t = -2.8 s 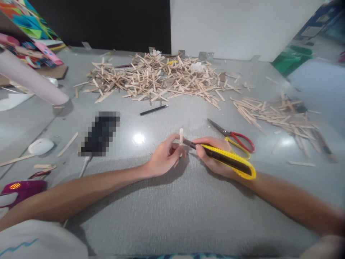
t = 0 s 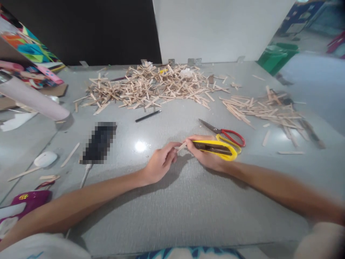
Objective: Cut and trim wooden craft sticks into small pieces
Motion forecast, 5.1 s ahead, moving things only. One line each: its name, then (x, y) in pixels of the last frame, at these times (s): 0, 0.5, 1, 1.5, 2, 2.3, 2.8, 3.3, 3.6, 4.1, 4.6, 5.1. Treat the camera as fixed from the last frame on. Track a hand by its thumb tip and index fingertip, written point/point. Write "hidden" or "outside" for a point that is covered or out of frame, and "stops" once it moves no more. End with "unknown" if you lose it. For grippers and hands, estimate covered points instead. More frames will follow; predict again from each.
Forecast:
yellow utility knife: (213, 147) (211, 144) (211, 138) (213, 137) (210, 141) (204, 153) (199, 154) (218, 140) (219, 150) (222, 156) (280, 85) (226, 118)
wooden craft stick: (182, 147) (181, 146) (181, 146) (180, 144) (176, 135) stops
left hand: (175, 149)/(181, 149) (175, 150)/(175, 150) (175, 151)/(176, 154) (172, 147)/(171, 151) (169, 148)/(173, 143) (168, 146)/(171, 142) (167, 145)/(168, 141) (166, 144)/(167, 141) (166, 144)/(167, 140) (166, 144)/(166, 138) stops
right hand: (185, 140)/(184, 147) (185, 139)/(191, 149) (185, 137)/(190, 149) (185, 133)/(188, 144) (189, 131)/(186, 126) (183, 140)/(181, 134) (184, 139)/(180, 132) (195, 123)/(190, 117) (199, 135)/(194, 127) (219, 135)/(212, 132) (260, 99)/(264, 78) (226, 122)/(225, 111)

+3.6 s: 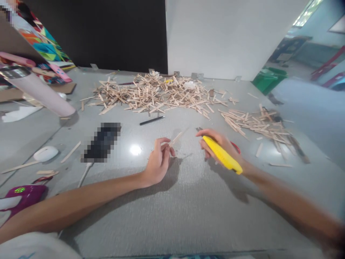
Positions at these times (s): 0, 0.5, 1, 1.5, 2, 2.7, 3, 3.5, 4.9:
yellow utility knife: (221, 153) (223, 160) (270, 105) (225, 128) (227, 129) (230, 131) stops
wooden craft stick: hidden hidden hidden hidden hidden hidden (186, 120) (203, 139) (202, 136)
right hand: (200, 142)/(196, 134) (218, 143)/(212, 140) (254, 115)/(258, 98) (224, 133)/(223, 123) (182, 112)/(178, 112) (181, 118)/(179, 118) (189, 122)/(188, 123) (199, 136)/(203, 138) (198, 141)/(200, 142)

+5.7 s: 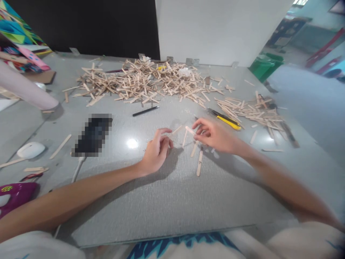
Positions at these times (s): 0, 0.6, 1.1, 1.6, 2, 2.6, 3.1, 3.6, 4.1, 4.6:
red and yellow scissors: (213, 134) (214, 133) (223, 135) (227, 165) (225, 167) stops
wooden craft stick: (199, 163) (199, 163) (198, 145) (215, 120) (220, 140) (221, 142) (221, 143) (221, 141) (221, 136) (222, 139)
wooden craft stick: (191, 131) (193, 147) stops
left hand: (168, 139)/(171, 134) (194, 163)/(188, 159) (189, 151)/(193, 153) (206, 128)/(204, 140) (208, 142)/(200, 160) (206, 147)/(200, 163) (207, 148)/(197, 164) (210, 147)/(201, 164) (208, 143)/(201, 158) (209, 145)/(202, 160)
right hand: (193, 138)/(192, 133) (222, 138)/(218, 138) (214, 138)/(219, 139) (217, 179)/(205, 170) (217, 183)/(204, 169) (218, 182)/(203, 169) (211, 172)/(210, 177) (210, 167)/(211, 177) (212, 167)/(208, 176) (211, 171)/(209, 179)

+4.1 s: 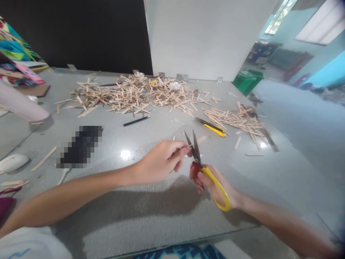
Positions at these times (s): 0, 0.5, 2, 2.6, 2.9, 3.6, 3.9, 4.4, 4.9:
red and yellow scissors: (202, 168) (202, 170) (201, 170) (201, 171) (202, 170) (201, 170) (201, 169) (204, 158) (209, 147)
wooden craft stick: (198, 142) (199, 145) (198, 147) (199, 146) (199, 145) (197, 145) (196, 146) (181, 123) (186, 138)
left hand: (190, 149)/(185, 164) (191, 151)/(185, 165) (190, 152)/(184, 168) (188, 151)/(185, 167) (188, 151)/(183, 167) (189, 151)/(184, 165) (189, 150)/(185, 164) (177, 131)/(178, 142) (178, 141)/(173, 146)
right hand: (194, 172)/(194, 182) (194, 176)/(195, 184) (194, 177)/(196, 186) (195, 178)/(193, 186) (194, 175)/(195, 185) (190, 173)/(199, 185) (189, 173)/(199, 184) (195, 162)/(198, 174) (209, 150)/(210, 150)

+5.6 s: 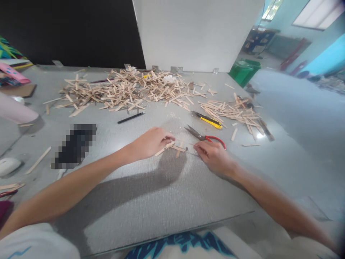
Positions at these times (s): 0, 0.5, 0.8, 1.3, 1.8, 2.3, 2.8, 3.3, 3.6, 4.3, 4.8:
wooden craft stick: (164, 149) (165, 153) (166, 155) (167, 160) (169, 172) stops
wooden craft stick: (178, 148) (178, 148) (178, 148) (176, 166) (180, 163) (180, 167) (175, 158) (179, 127) (181, 130) (183, 134) (187, 139)
left hand: (172, 141)/(171, 148) (166, 144)/(162, 150) (171, 144)/(170, 149) (166, 156)/(172, 155) (166, 156)/(171, 161) (168, 163)/(171, 166) (163, 161)/(167, 164) (178, 140)/(178, 141) (178, 140)/(180, 127) (179, 144)/(182, 139) (187, 150)/(188, 137)
right hand: (196, 147)/(194, 152) (195, 146)/(197, 153) (195, 145)/(201, 153) (196, 145)/(202, 153) (196, 145)/(201, 154) (196, 145)/(201, 153) (197, 145)/(202, 153) (202, 146)/(203, 157) (200, 149)/(199, 160) (199, 149)/(201, 161) (193, 150)/(195, 161)

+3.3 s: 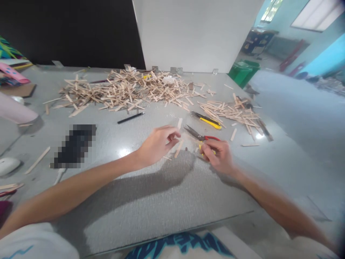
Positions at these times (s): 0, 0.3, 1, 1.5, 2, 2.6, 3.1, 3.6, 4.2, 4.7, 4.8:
wooden craft stick: (168, 172) (168, 172) (168, 172) (168, 172) (168, 172) (168, 172) (168, 172) (168, 172) (201, 129) (196, 138) (196, 139)
wooden craft stick: (191, 142) (190, 144) (189, 144) (188, 146) (183, 144) (184, 147) (186, 150) (185, 146) (183, 142) stops
wooden craft stick: (178, 127) (180, 130) (182, 134) (186, 139) (187, 139) (186, 139) (185, 141) (179, 130) (185, 135) (189, 145) (189, 146)
left hand: (178, 140)/(178, 141) (177, 140)/(179, 127) (178, 144)/(181, 139) (187, 150)/(187, 137) (193, 150)/(190, 145) (193, 151)/(190, 152) (188, 150)/(185, 157) (180, 140)/(176, 147) (184, 142)/(185, 148) (186, 149)/(189, 156) (185, 150)/(188, 157)
right hand: (201, 146)/(203, 157) (199, 149)/(198, 160) (198, 149)/(200, 161) (192, 150)/(194, 161) (193, 150)/(195, 162) (191, 150)/(195, 162) (188, 151)/(192, 163) (182, 165)/(175, 164) (208, 133)/(206, 138) (201, 139)/(201, 146) (200, 140)/(199, 146)

